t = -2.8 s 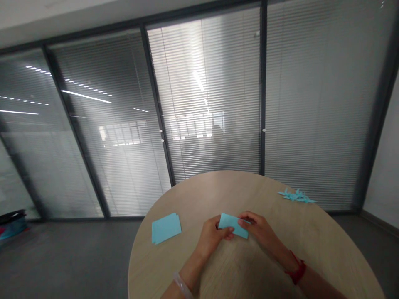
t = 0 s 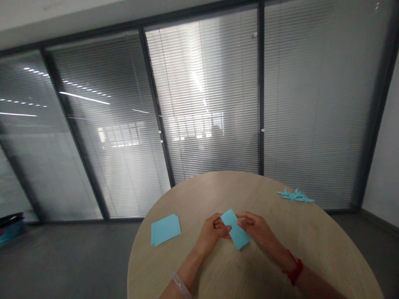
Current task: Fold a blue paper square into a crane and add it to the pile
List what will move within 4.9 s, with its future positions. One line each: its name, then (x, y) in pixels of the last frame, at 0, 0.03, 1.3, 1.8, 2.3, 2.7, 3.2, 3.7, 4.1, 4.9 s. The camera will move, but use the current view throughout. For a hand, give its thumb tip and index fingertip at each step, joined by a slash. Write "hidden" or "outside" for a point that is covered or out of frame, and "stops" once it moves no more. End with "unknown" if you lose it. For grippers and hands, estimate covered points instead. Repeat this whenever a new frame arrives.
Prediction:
blue origami paper sheet: (236, 229) (236, 229) (234, 222) (234, 225) (238, 237) (232, 236) (230, 226) (230, 235) (232, 237) (238, 249)
left hand: (235, 228)/(231, 222) (234, 228)/(231, 222) (230, 223)/(221, 204) (227, 223)/(228, 213) (233, 228)/(236, 224) (229, 221)/(230, 231) (218, 210)/(228, 220) (223, 214)/(229, 214) (227, 217)/(228, 217) (235, 225)/(234, 223)
right hand: (237, 222)/(235, 219) (237, 221)/(235, 219) (240, 216)/(239, 221) (243, 215)/(241, 218) (240, 219)/(239, 221) (236, 226)/(231, 225) (236, 224)/(229, 219) (232, 229)/(225, 220) (233, 226)/(226, 224) (230, 238)/(231, 239)

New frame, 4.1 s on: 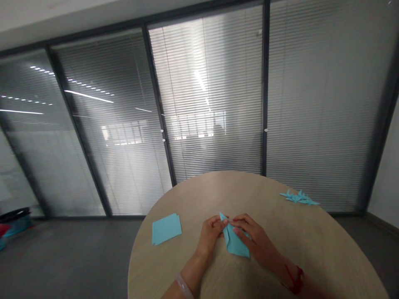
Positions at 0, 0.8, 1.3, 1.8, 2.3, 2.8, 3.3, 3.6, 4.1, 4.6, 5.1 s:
blue origami paper sheet: (234, 241) (241, 253) (242, 255) (235, 240) (239, 236) (243, 243) (243, 242) (245, 246) (246, 250) (249, 253) (249, 249)
left hand: (230, 220)/(230, 220) (238, 228)/(236, 227) (229, 219)/(232, 227) (223, 217)/(225, 223) (223, 218)/(222, 219) (239, 234)/(237, 231) (236, 229)/(239, 231) (237, 232)/(240, 232) (241, 239)/(238, 240) stops
right hand: (236, 229)/(228, 228) (232, 242)/(233, 242) (233, 247)/(236, 250) (235, 243)/(234, 236) (239, 224)/(237, 223) (239, 225)/(240, 230) (239, 229)/(241, 231) (239, 231)/(244, 235) (239, 233)/(244, 238) (236, 236)/(241, 239) (239, 224)/(243, 237)

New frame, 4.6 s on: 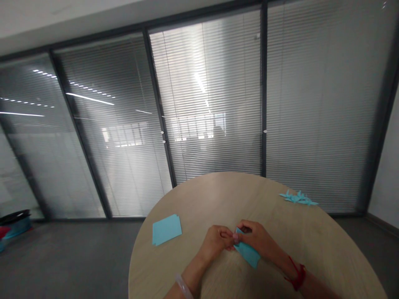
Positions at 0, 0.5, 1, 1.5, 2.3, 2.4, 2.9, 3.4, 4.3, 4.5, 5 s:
blue origami paper sheet: (247, 251) (247, 247) (243, 241) (241, 246) (244, 252) (245, 252) (241, 246) (239, 247) (227, 230) (231, 232) (245, 243)
left hand: (240, 237)/(236, 243) (240, 239)/(236, 241) (235, 230)/(231, 234) (237, 232)/(232, 237) (237, 229)/(234, 234) (236, 228)/(234, 234) (234, 228)/(230, 231) (236, 231)/(234, 231) (219, 212)/(221, 224) (223, 215)/(225, 224) (238, 234)/(238, 236)
right hand: (235, 235)/(239, 238) (238, 224)/(241, 236) (239, 229)/(237, 237) (235, 231)/(238, 234) (232, 241)/(235, 243) (233, 242)/(236, 244) (239, 234)/(237, 242) (235, 235)/(238, 242) (237, 227)/(232, 221) (238, 224)/(238, 228) (239, 225)/(240, 229)

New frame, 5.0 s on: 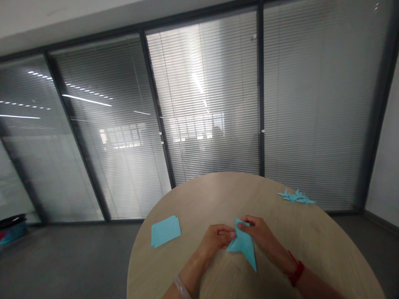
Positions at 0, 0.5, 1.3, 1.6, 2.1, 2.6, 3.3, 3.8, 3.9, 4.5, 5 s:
blue origami paper sheet: (243, 243) (245, 248) (247, 255) (246, 254) (245, 256) (236, 239) (238, 241) (235, 239) (232, 238) (240, 241) (240, 244)
left hand: (236, 234)/(237, 236) (239, 234)/(235, 240) (240, 238)/(238, 244) (240, 238)/(238, 243) (241, 236)/(239, 245) (233, 225)/(231, 235) (232, 224)/(228, 235) (230, 221)/(224, 232) (227, 220)/(222, 230) (235, 232)/(235, 230) (237, 233)/(234, 232)
right hand: (238, 225)/(238, 228) (236, 226)/(238, 233) (234, 229)/(237, 234) (234, 228)/(237, 234) (234, 230)/(235, 234) (235, 229)/(232, 225) (237, 228)/(235, 229) (234, 232)/(229, 230) (236, 231)/(230, 222) (237, 224)/(241, 233) (234, 229)/(236, 232)

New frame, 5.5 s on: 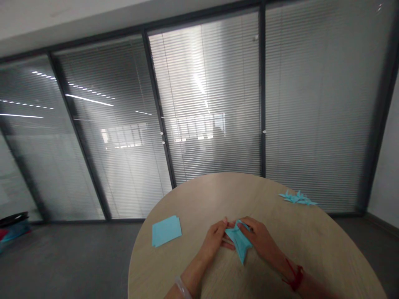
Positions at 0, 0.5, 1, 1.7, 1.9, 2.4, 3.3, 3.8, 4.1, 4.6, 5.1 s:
blue origami paper sheet: (239, 241) (242, 248) (238, 240) (237, 223) (231, 217) (230, 216) (231, 215) (232, 217) (232, 217) (235, 219) (231, 220)
left hand: (229, 219)/(236, 229) (236, 233)/(233, 235) (232, 226)/(229, 230) (231, 225)/(229, 221) (225, 219)/(224, 218) (223, 219)/(223, 219) (223, 217)/(222, 214) (223, 217)/(221, 217) (222, 216)/(221, 216) (226, 225)/(227, 214) (222, 218)/(222, 213)
right hand: (237, 224)/(235, 229) (235, 227)/(236, 232) (238, 226)/(235, 231) (243, 214)/(243, 218) (243, 216)/(241, 212) (242, 220)/(236, 215) (245, 215)/(243, 213) (245, 216)/(245, 216) (245, 215)/(245, 215) (248, 215)/(246, 217) (243, 220)/(240, 212)

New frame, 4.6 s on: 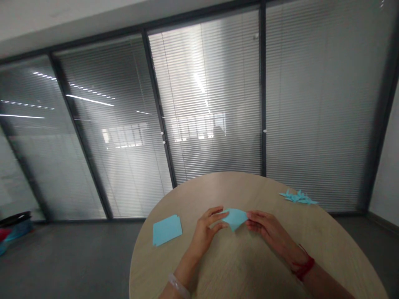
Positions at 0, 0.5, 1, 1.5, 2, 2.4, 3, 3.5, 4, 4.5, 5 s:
blue origami paper sheet: (235, 218) (231, 219) (234, 219) (234, 220) (234, 221) (233, 221) (234, 221) (234, 218) (235, 216) (240, 226) (244, 231)
left hand: (226, 224)/(227, 213) (222, 217)/(223, 212) (221, 217)/(223, 212) (220, 216)/(222, 214) (225, 220)/(224, 218) (224, 218)/(224, 217) (225, 219)/(217, 205) (220, 216)/(217, 208) (220, 215)/(219, 211) (228, 223)/(230, 223) (233, 229)/(232, 217)
right hand: (248, 214)/(247, 217) (243, 219)/(240, 211) (246, 217)/(243, 214) (246, 217)/(244, 217) (242, 220)/(242, 221) (243, 219)/(243, 221) (243, 217)/(244, 217) (244, 216)/(244, 214) (245, 214)/(245, 211) (241, 225)/(237, 219) (237, 227)/(236, 229)

